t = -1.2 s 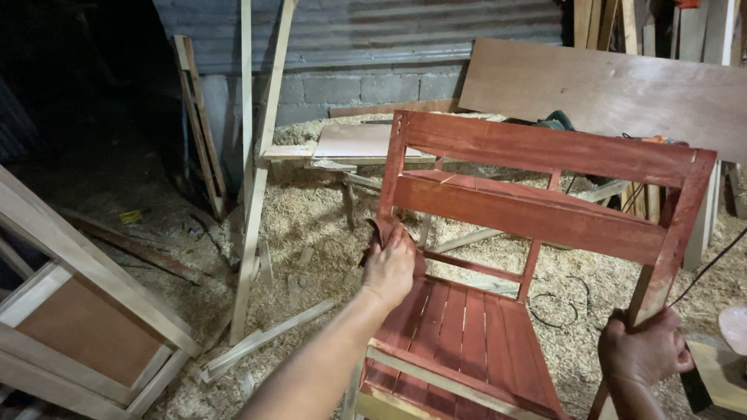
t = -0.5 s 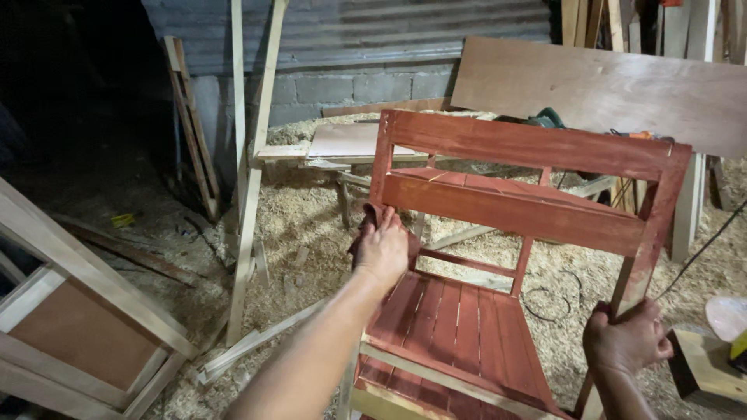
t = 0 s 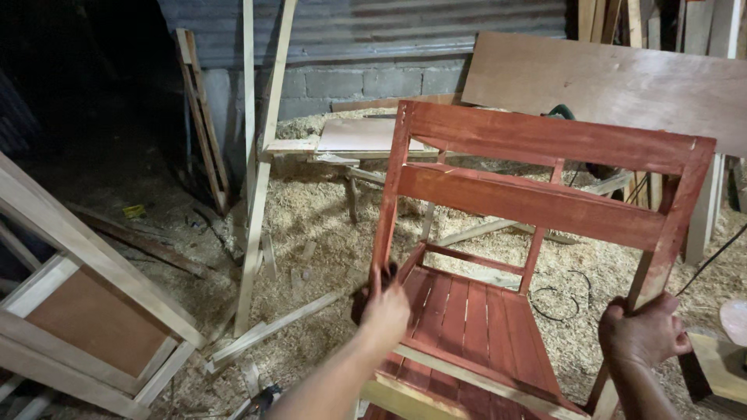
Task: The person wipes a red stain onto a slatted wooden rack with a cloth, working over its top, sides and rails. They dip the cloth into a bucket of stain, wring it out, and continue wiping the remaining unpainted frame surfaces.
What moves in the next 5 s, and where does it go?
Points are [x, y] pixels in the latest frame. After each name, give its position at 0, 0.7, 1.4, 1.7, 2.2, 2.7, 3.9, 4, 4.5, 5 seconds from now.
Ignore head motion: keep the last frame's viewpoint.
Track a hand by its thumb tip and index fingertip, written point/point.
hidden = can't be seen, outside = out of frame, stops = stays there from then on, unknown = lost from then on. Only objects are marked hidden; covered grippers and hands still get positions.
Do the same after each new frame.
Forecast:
red-stained cloth: [369, 297] [385, 232] [378, 273] [368, 273] [366, 313] hidden [390, 348] [403, 359] [521, 396] [543, 398]
left hand: [400, 312]/[399, 296] [401, 255]/[413, 232] [394, 290]/[408, 274] [390, 300]/[395, 288] [393, 340]/[392, 340] [399, 299]/[400, 299] [421, 365]/[433, 346] [455, 377]/[465, 349] [568, 419]/[575, 395] [572, 384]/[573, 368]
right hand: [619, 306]/[654, 307] [622, 311]/[657, 307] [622, 309]/[658, 307] [622, 313]/[658, 307] [630, 314]/[663, 313] [628, 313]/[659, 310] [618, 292]/[653, 303] [623, 290]/[646, 301] [652, 361]/[653, 360] outside/[590, 407]

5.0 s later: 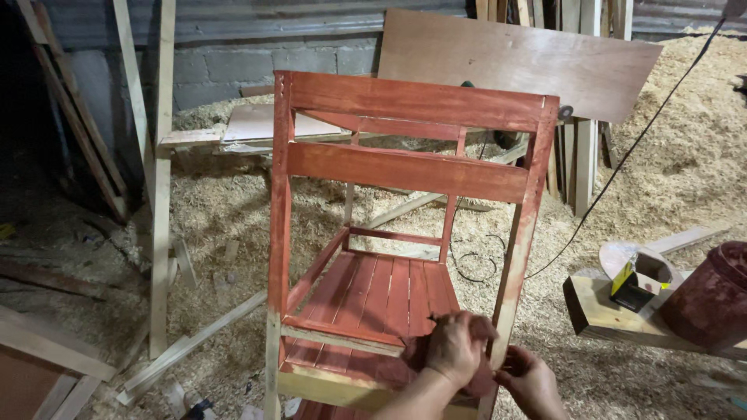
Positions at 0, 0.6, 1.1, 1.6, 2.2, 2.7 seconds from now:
red-stained cloth: [455, 354] [522, 237] [497, 345] [518, 251] [497, 336] [501, 323]
left hand: [478, 335]/[478, 321] [531, 212]/[514, 206] [498, 317]/[493, 309] [522, 238]/[523, 223] [496, 311]/[500, 304] [507, 299]/[507, 293]
right hand: [496, 372]/[498, 352] [488, 369]/[497, 353] [491, 364]/[495, 352] [488, 369]/[495, 349] [538, 302]/[538, 286] [527, 292]/[522, 275]

